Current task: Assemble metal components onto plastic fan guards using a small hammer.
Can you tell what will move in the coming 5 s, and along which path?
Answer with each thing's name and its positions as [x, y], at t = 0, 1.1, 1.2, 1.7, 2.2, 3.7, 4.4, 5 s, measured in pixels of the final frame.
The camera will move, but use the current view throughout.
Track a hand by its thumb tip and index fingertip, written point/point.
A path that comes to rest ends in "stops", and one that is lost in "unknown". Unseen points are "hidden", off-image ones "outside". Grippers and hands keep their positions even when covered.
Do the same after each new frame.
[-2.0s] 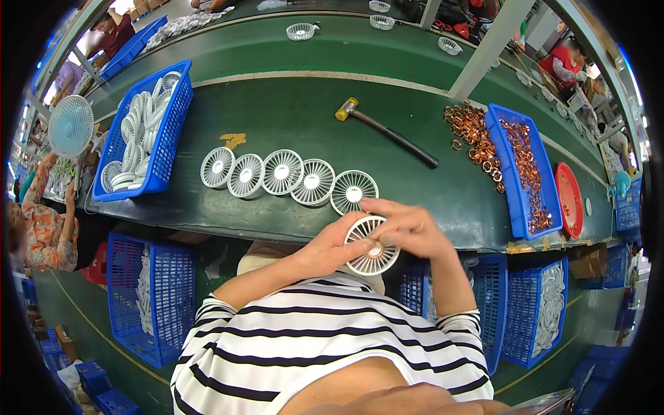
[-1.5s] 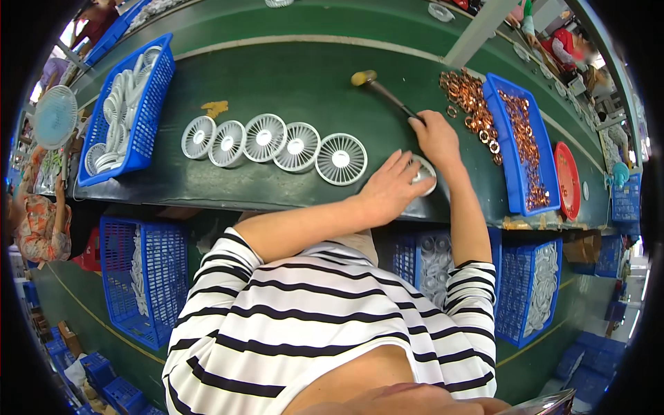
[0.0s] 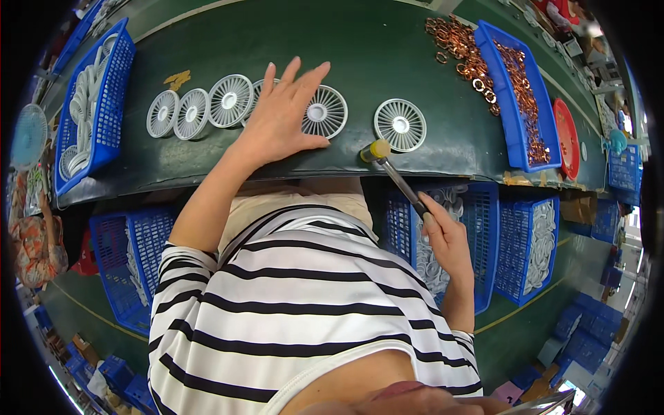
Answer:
small yellow-faced hammer: [396, 178] [347, 162] [352, 157] [336, 140] [302, 158] [287, 107] [231, 168] [202, 107]
white round fan guard: [320, 112] [337, 116] [343, 112] [359, 78] stops
white round fan guard: [256, 100] [262, 105] [269, 108] [288, 116] [279, 98] stops
white round fan guard: [230, 101] [230, 101] [230, 101] [230, 101] [218, 104] [277, 84] stops
white round fan guard: [191, 114] [191, 114] [191, 114] [191, 114] hidden [222, 125] [230, 95] [230, 95]
white round fan guard: [162, 113] [162, 113] [162, 113] [162, 113] [162, 113] [162, 113] [154, 118] [155, 136]
left hand: [323, 137]/[327, 65] [279, 131]/[283, 54] [281, 131]/[282, 60] [308, 143]/[286, 64] [240, 123]/[224, 55] [238, 145]/[206, 84] [182, 124]/[146, 90] [201, 145]/[165, 102]
right hand: [427, 218]/[423, 195] [389, 197]/[382, 174] [388, 190]/[383, 170] [381, 178]/[375, 148] [355, 189]/[344, 162] [320, 155]/[311, 123] [279, 174]/[269, 159] [247, 136]/[234, 108]

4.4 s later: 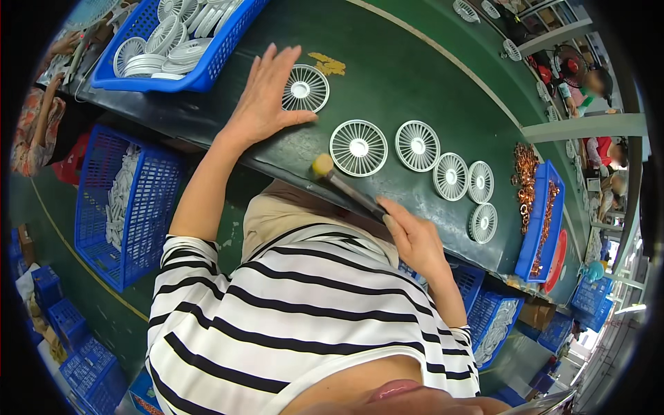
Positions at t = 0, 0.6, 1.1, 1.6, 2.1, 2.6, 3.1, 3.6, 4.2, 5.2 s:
small yellow-faced hammer: [353, 193] [383, 133] [459, 222] [450, 50] [459, 101] [468, 124] stops
white round fan guard: [482, 223] [482, 223] [488, 217] [491, 68] [503, 38] stops
white round fan guard: [480, 182] [480, 182] [480, 182] [490, 53] [479, 12] stops
white round fan guard: [450, 176] [450, 176] [450, 176] [471, 54] [497, 39] stops
white round fan guard: [417, 145] [417, 145] [417, 145] [465, 31] outside stops
white round fan guard: [359, 147] [359, 147] [359, 147] [414, 15] outside stops
white round fan guard: [302, 89] [314, 119] [370, 151] [446, 38] [481, 33] stops
blue perforated plastic basket: [176, 37] [176, 37] [176, 37] [176, 37] [176, 37] [176, 37] [176, 37] [176, 37] [176, 37] [201, 22]
heap of white fan guards: [171, 39] [171, 39] [171, 39] [171, 39] [171, 39] [171, 39] [171, 39] [171, 39] [171, 39] [200, 17]
heap of copper rings: [524, 178] [524, 178] [524, 178] [524, 178] [524, 178] [515, 171] [512, 173] [521, 187] stops
left hand: [310, 111]/[299, 49] [322, 147]/[314, 79] [339, 186]/[372, 147] [420, 50]/[428, 38] [396, 31]/[395, 16] [400, 64]/[401, 50] [399, 61]/[400, 47] [401, 59]/[400, 47] [401, 60]/[403, 50] [135, 65]/[126, 70]
right hand: [389, 220]/[383, 201] [401, 184]/[402, 152] [459, 230]/[472, 232] [454, 73]/[468, 77] [460, 126]/[470, 124] [530, 147]/[530, 145] [524, 148]/[522, 151] [546, 192]/[546, 188] [514, 201]/[523, 200] [493, 182]/[496, 183]

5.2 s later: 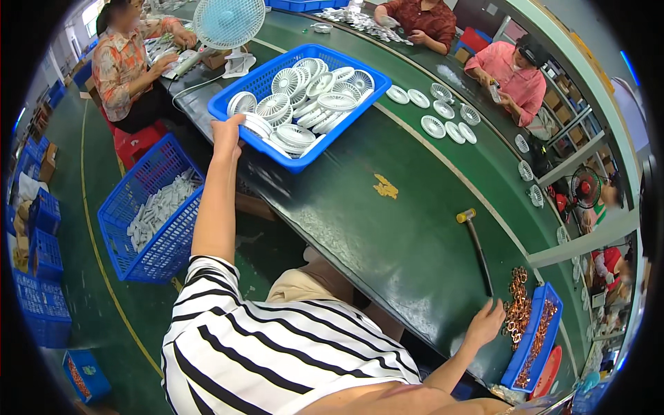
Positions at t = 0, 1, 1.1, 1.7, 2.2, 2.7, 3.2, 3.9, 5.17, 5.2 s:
blue perforated plastic basket: [301, 107] [435, 117] [433, 116] [390, 100] [413, 99] [413, 94] [522, 165] outside [424, 395] [424, 395]
heap of white fan guards: [303, 104] [404, 136] [399, 139] [386, 190] stops
copper ring: hidden hidden hidden hidden hidden hidden hidden [468, 307] [454, 316] [450, 317]
left hand: [242, 114]/[230, 111] [357, 55]/[347, 35] [344, 50]/[340, 38] [286, 69]/[278, 72] [294, 55]/[277, 52] [323, 58]/[309, 50] [357, 75]/[348, 63] [364, 82]/[361, 76] [449, 299]/[447, 295] [453, 301]/[451, 296]
right hand: [492, 301]/[495, 302] [455, 197]/[465, 189] [455, 193]/[463, 184] [422, 144]/[432, 138] [425, 146]/[432, 141] [433, 140]/[436, 137] [512, 241]/[519, 226] outside [467, 331]/[474, 331] [464, 333]/[472, 334]

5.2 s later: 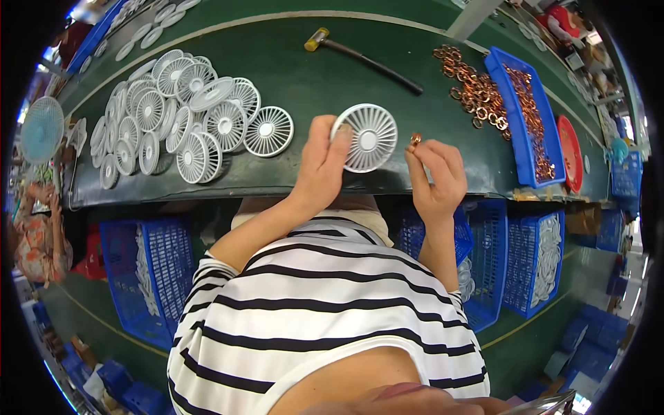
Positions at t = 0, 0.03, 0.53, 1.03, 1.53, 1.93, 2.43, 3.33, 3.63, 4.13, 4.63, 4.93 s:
white round fan guard: [365, 138] [370, 136] [405, 131] [423, 159] [405, 171] [394, 135] stops
white round fan guard: [268, 131] [268, 131] [268, 131] [268, 131] [268, 131] [268, 131] [271, 129] [327, 138] [323, 110] [353, 119] [360, 127] [354, 134]
copper ring: [415, 140] [412, 144] [383, 145] [352, 148] [371, 191] hidden hidden hidden hidden hidden hidden hidden
copper ring: hidden hidden hidden hidden hidden hidden [462, 128] [444, 133] [413, 133] [364, 127] [359, 142] [357, 151]
left hand: [344, 132]/[344, 129] [350, 130]/[349, 127] [362, 143]/[359, 118] [373, 149]/[382, 128] [386, 183]/[389, 151] [387, 157]/[408, 139] [287, 159]/[281, 118] [324, 170]/[325, 122] [321, 124]/[314, 119] [349, 138]/[343, 120] [347, 140]/[352, 114] [350, 148]/[350, 124]
right hand: [409, 150]/[416, 146] [405, 156]/[413, 152] [377, 153]/[384, 149] [384, 161]/[396, 144] [399, 181]/[395, 154] [466, 118]/[472, 126] [460, 131]/[465, 133] [437, 142]/[442, 139] [406, 147]/[413, 139] [363, 135]/[371, 135] [360, 140]/[363, 123] [390, 135]/[381, 115]

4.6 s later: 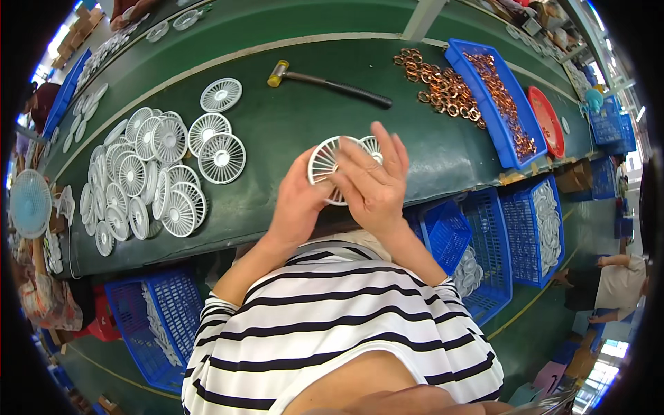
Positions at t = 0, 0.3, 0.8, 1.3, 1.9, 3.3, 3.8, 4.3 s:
white round fan guard: [221, 158] [221, 158] [221, 158] [228, 157] [261, 164] [303, 168] [308, 174] [326, 208]
copper ring: hidden hidden hidden [416, 119] [413, 112] [321, 164] [320, 171] hidden
left hand: [328, 177]/[328, 147] [332, 183]/[328, 158] [319, 169]/[302, 137] [251, 163]/[223, 133] [243, 154]/[258, 150] [302, 174]/[299, 156] [310, 185]/[296, 160] [319, 204]/[324, 171]
right hand: [340, 173]/[340, 156] [369, 161]/[356, 143] [417, 110]/[421, 112] [418, 116]/[420, 120] [410, 119]/[417, 118] [319, 173]/[324, 169] [323, 180]/[325, 176] [332, 213]/[325, 197]

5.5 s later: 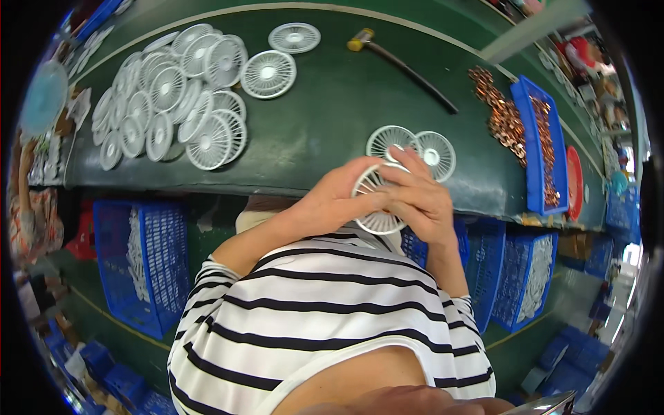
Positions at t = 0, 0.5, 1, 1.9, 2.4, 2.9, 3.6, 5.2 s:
heap of white fan guards: [171, 95] [171, 95] [171, 95] [171, 95] [171, 95] [171, 95] [162, 95] [158, 92]
white round fan guard: [382, 199] [338, 105] [335, 110] stops
copper ring: hidden hidden [484, 134] [488, 139] [494, 146] [499, 141] [504, 141] [503, 145]
left hand: [384, 195]/[389, 168] [349, 150]/[352, 116] [395, 353]/[407, 344] [371, 373]/[384, 336] [363, 212]/[350, 207] [255, 156]/[214, 128] [223, 129]/[198, 98] [241, 97]/[227, 79]
right hand: [386, 205]/[380, 192] [488, 132]/[499, 131] [481, 135]/[485, 143] [485, 137]/[487, 144] [502, 143]/[500, 144] [493, 137]/[497, 145] [496, 142]/[500, 146] [496, 143]/[498, 150]

